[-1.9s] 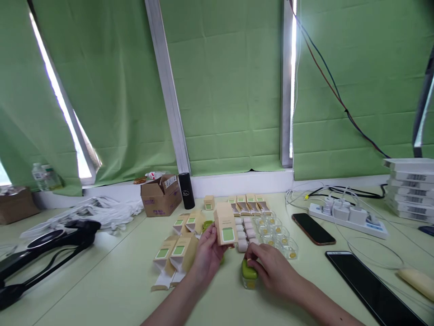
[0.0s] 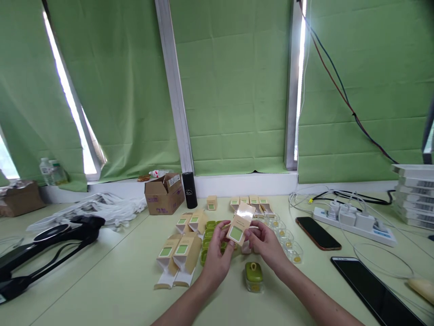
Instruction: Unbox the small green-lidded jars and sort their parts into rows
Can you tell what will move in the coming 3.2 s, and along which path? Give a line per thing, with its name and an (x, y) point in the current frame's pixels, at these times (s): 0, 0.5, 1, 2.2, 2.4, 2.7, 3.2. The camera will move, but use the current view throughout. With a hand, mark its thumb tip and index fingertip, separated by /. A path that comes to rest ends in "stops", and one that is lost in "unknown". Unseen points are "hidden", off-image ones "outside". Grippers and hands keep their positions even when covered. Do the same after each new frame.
left hand: (236, 239)/(231, 222) (237, 238)/(231, 224) (235, 244)/(229, 224) (239, 241)/(232, 227) (234, 237)/(233, 226) (222, 228)/(228, 226) (229, 230)/(232, 233)

